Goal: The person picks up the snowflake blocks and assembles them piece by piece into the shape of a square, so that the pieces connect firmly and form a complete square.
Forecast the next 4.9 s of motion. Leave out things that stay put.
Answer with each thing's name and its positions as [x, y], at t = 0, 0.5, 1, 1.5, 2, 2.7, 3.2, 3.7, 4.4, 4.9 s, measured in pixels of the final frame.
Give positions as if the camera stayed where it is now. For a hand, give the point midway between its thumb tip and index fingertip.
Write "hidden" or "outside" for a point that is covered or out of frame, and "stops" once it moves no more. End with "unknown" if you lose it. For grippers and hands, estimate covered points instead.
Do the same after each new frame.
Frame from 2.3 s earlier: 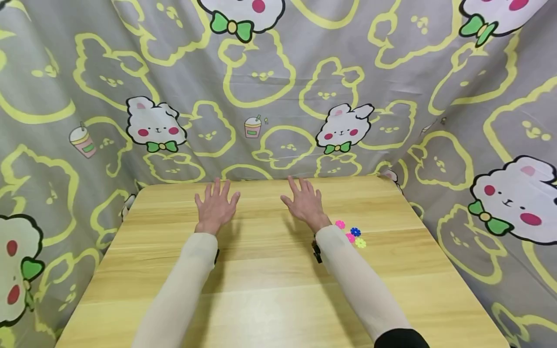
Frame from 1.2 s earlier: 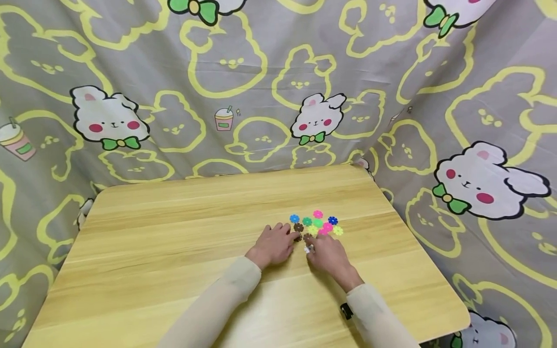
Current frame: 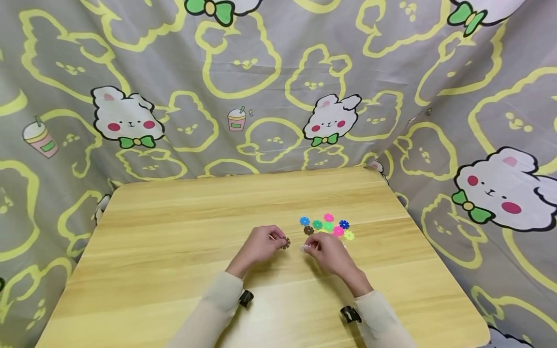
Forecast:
brown snowflake block: [286, 243] [266, 237] [260, 239] [258, 239] [256, 242] [257, 242] [255, 241] [251, 238] stops
white snowflake block: [305, 248] [282, 237] [272, 238] [268, 239] [263, 239] [262, 241] [260, 239] [259, 239] stops
left hand: [287, 244] [265, 236] [258, 238] [258, 238] [255, 240] [255, 241] [256, 239] [252, 237] stops
right hand: [304, 252] [284, 241] [275, 241] [269, 241] [266, 242] [265, 244] [263, 242] [270, 240] [304, 236] [310, 236]

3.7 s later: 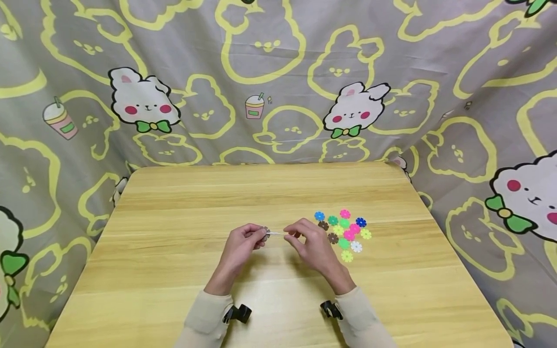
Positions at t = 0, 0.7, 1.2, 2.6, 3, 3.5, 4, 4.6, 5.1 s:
brown snowflake block: [324, 225] [324, 225] [324, 225] [321, 234] [320, 236] [322, 231] [303, 233] [290, 229] [285, 230]
right hand: [285, 236] [319, 233] [326, 233] [322, 239] [320, 241] [326, 231] [306, 231] [292, 229] [285, 230]

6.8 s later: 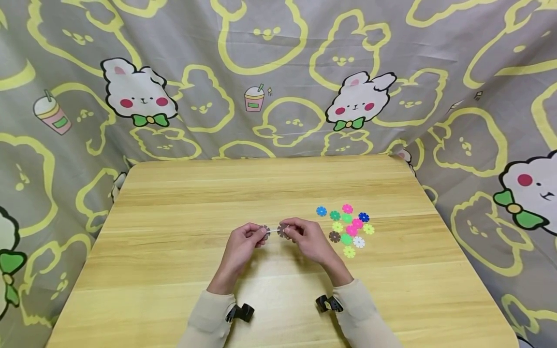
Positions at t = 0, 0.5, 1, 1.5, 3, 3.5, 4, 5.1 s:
right hand: [283, 229] [280, 230] [279, 230] [281, 228] [293, 223] [312, 224] [327, 230] [333, 238]

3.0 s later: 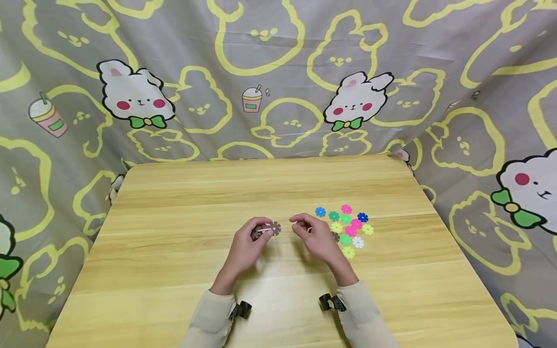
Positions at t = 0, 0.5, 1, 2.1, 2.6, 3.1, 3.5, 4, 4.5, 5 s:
brown snowflake block: [336, 236] hidden hidden [334, 236] [334, 237] [323, 237] [312, 231] [298, 226] [287, 229] [283, 229]
right hand: [292, 224] [311, 225] [325, 231] [332, 239] [332, 240] [322, 240] [312, 234] [300, 229] [289, 232] [285, 232]

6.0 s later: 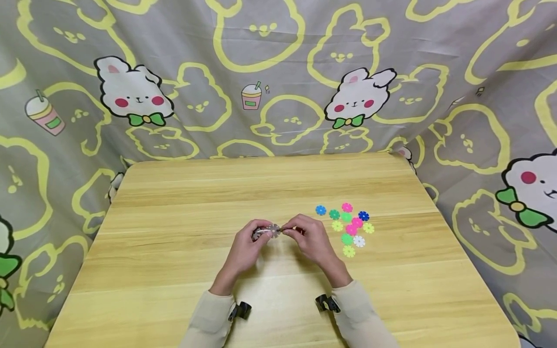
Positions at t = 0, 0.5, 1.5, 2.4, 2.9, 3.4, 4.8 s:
right hand: [283, 232] [282, 232] [301, 226] [332, 229] [341, 236] [342, 231] [338, 231]

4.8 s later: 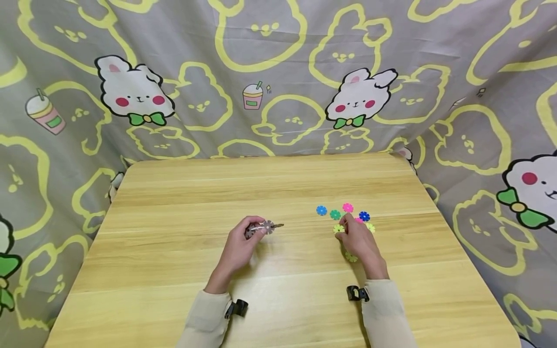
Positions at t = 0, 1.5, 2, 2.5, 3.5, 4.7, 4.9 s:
yellow snowflake block: [339, 229] [299, 223] [295, 224] [292, 226] [291, 227] [289, 222] [291, 221]
right hand: [339, 231] [300, 223] [296, 223] [293, 225] [291, 225] [288, 222] [292, 220]

